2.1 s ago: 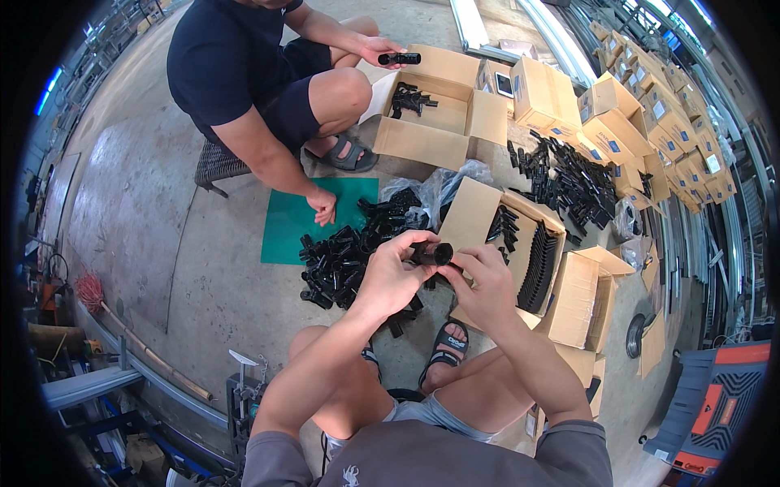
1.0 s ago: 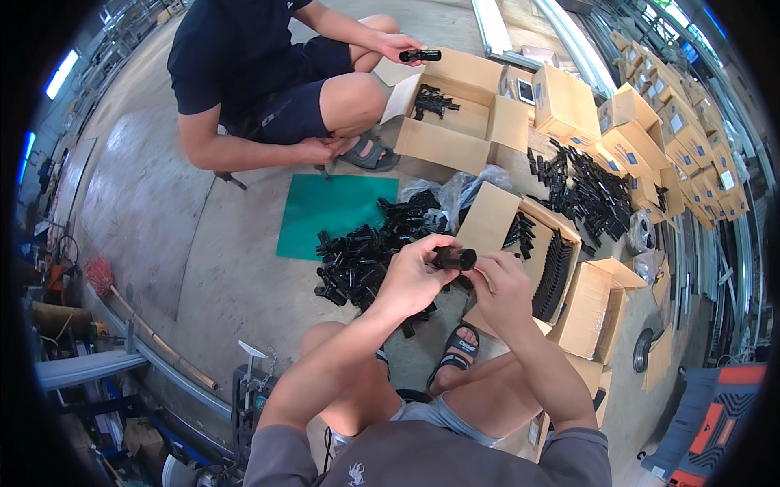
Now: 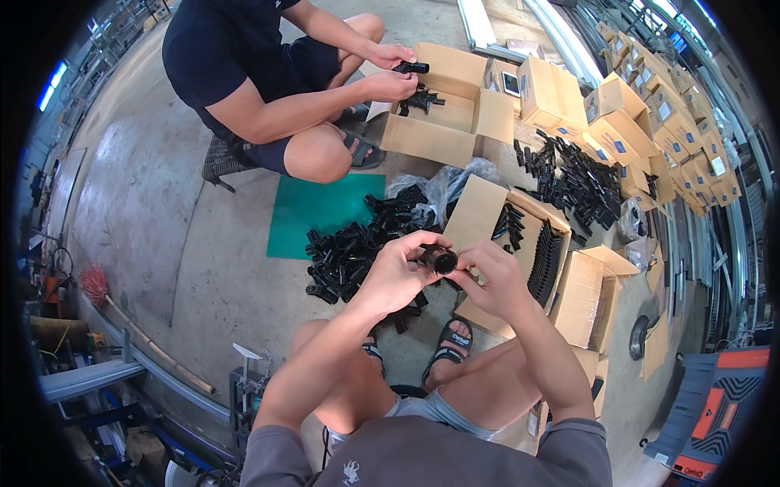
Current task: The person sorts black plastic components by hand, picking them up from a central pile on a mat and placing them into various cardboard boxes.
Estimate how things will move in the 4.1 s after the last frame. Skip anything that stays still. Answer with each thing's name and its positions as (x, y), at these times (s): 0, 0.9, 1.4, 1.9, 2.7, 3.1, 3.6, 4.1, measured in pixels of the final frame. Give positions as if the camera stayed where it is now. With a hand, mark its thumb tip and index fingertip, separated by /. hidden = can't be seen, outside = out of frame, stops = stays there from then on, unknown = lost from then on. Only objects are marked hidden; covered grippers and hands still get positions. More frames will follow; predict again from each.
right hand: (452, 273)/(464, 264) (459, 270)/(460, 260) (459, 268)/(460, 258) (458, 267)/(460, 255) (462, 265)/(462, 255) stops

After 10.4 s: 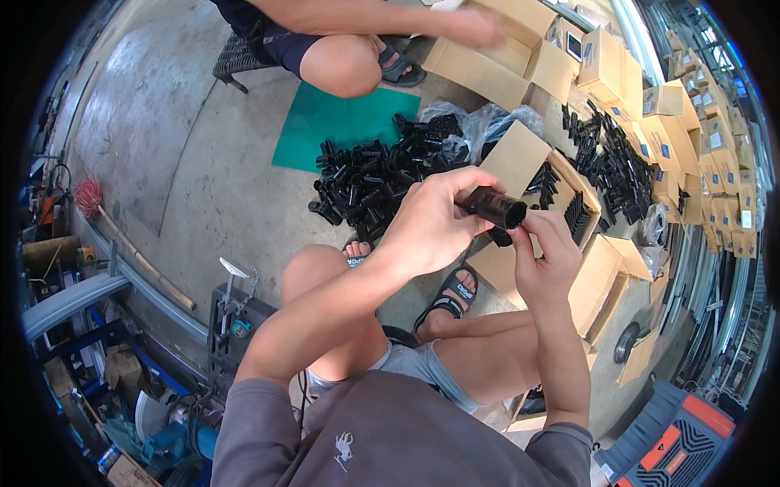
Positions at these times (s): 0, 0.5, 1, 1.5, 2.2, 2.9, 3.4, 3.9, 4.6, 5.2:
black plastic pipe connector: (495, 208) (497, 210) (497, 209) (497, 209) (489, 211) (486, 204) (485, 213) (453, 191) (473, 212) (492, 217)
left hand: (481, 223)/(495, 195) (484, 224)/(498, 199) (483, 223)/(498, 197) (484, 223)/(498, 196) (478, 227)/(500, 198) (484, 223)/(498, 194) (473, 228)/(487, 197) (456, 210)/(458, 170) (474, 228)/(482, 191) (474, 225)/(483, 195)
right hand: (514, 225)/(519, 215) (516, 225)/(520, 216) (515, 226)/(520, 217) (508, 226)/(518, 216) (509, 232)/(516, 227) (493, 228)/(515, 223) (486, 244)/(514, 243) (481, 462)/(456, 436) (517, 272)/(524, 256) (490, 235)/(513, 201)

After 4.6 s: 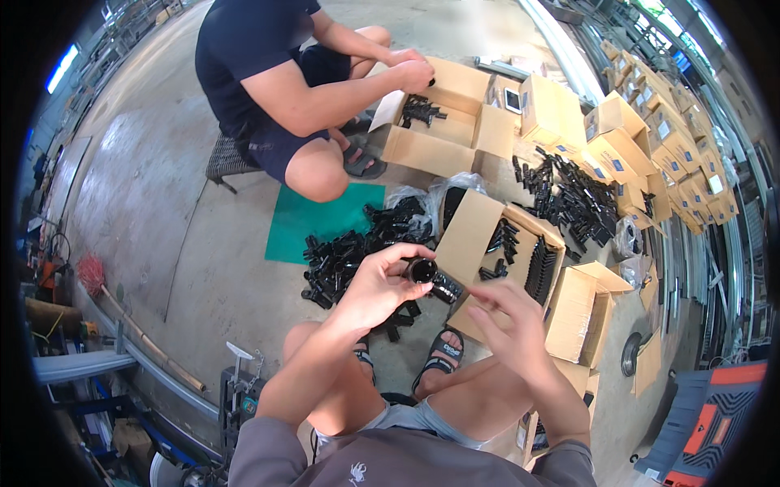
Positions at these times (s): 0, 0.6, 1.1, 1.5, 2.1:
black plastic pipe connector: (430, 276) (448, 277) (456, 276) (455, 269) (459, 266)
left hand: (433, 288)/(435, 259) (437, 286)/(440, 262) (452, 296)/(444, 272) (452, 282)/(448, 265) (459, 283)/(449, 249)
right hand: (473, 315)/(477, 302) (446, 292)/(462, 261) (459, 294)/(474, 248) (469, 282)/(478, 249) (475, 272)/(479, 248)

